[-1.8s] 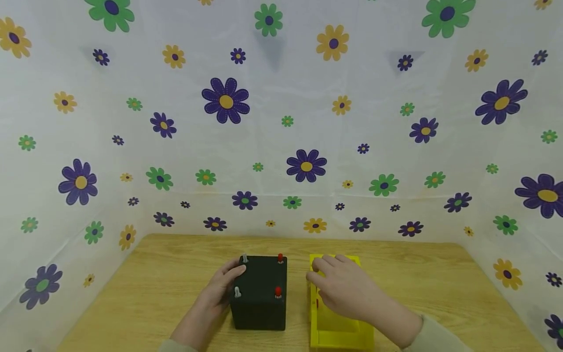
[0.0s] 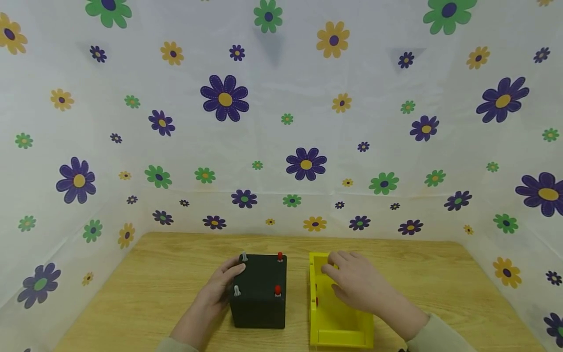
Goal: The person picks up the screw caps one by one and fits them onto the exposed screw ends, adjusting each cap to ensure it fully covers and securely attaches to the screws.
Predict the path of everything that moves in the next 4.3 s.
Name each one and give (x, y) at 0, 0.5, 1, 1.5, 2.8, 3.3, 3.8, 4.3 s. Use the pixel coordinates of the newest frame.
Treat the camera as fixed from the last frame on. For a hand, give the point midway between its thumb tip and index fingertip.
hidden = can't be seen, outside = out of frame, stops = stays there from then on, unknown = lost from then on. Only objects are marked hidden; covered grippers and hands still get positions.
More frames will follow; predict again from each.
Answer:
right hand: (316, 273) (318, 274) (318, 276) (313, 276) (309, 281) stops

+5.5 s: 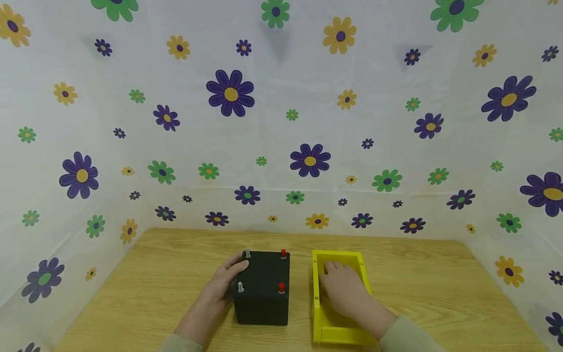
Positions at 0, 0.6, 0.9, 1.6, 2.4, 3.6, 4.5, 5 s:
small red screw cap: hidden hidden hidden hidden (326, 287) (327, 281) (325, 276) (322, 275)
right hand: (310, 279) (310, 277) (311, 277) (311, 280) (315, 279) (318, 270) (315, 263) (313, 263)

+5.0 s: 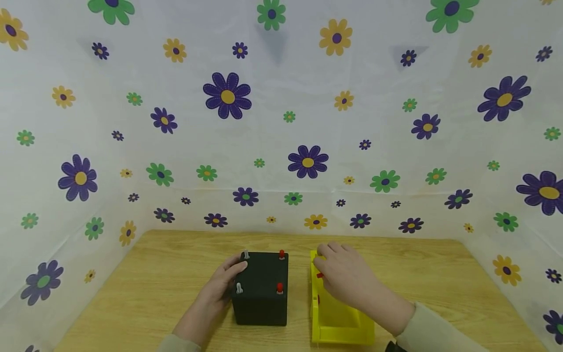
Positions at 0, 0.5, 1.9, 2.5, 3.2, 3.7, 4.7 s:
small red screw cap: (320, 276) (316, 276) (297, 276) (290, 277) (278, 281) (273, 280) (260, 281)
right hand: (311, 264) (306, 264) (288, 265) (283, 267) (271, 269) (266, 268) (253, 268)

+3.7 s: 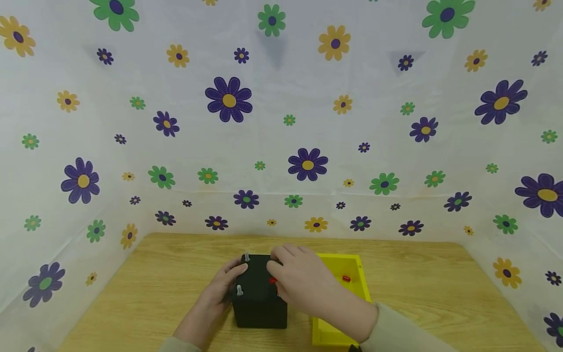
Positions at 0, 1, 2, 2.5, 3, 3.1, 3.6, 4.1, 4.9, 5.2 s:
small red screw cap: (274, 282) (260, 282) (248, 283) (245, 286) (244, 287) (244, 287) (241, 286) (239, 287) stops
right hand: (266, 270) (253, 270) (241, 271) (238, 273) (240, 272) (239, 273) (236, 272) (232, 274) stops

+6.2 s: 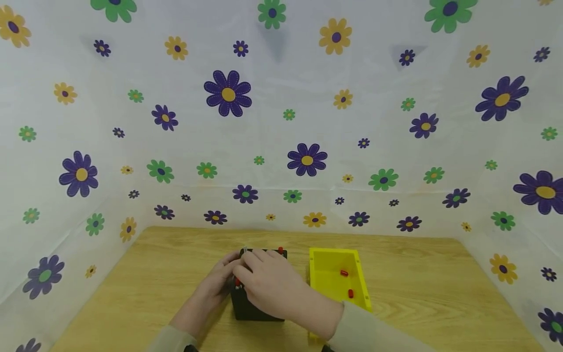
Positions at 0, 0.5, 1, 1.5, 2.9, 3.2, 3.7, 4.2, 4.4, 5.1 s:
right hand: (235, 269) (245, 269) (255, 269) (272, 260) (302, 262) (304, 264) (309, 268) (312, 270) (313, 271) (314, 276)

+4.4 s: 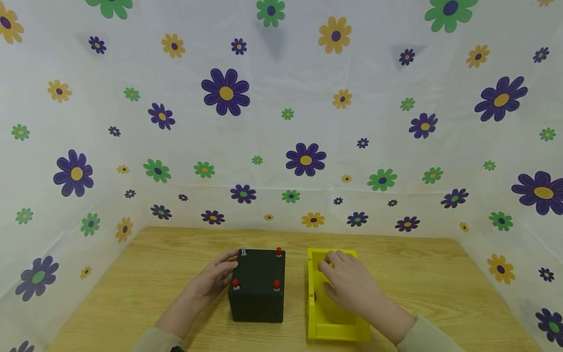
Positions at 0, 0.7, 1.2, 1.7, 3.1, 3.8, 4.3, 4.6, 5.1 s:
right hand: (312, 271) (312, 276) (311, 278) (309, 280) stops

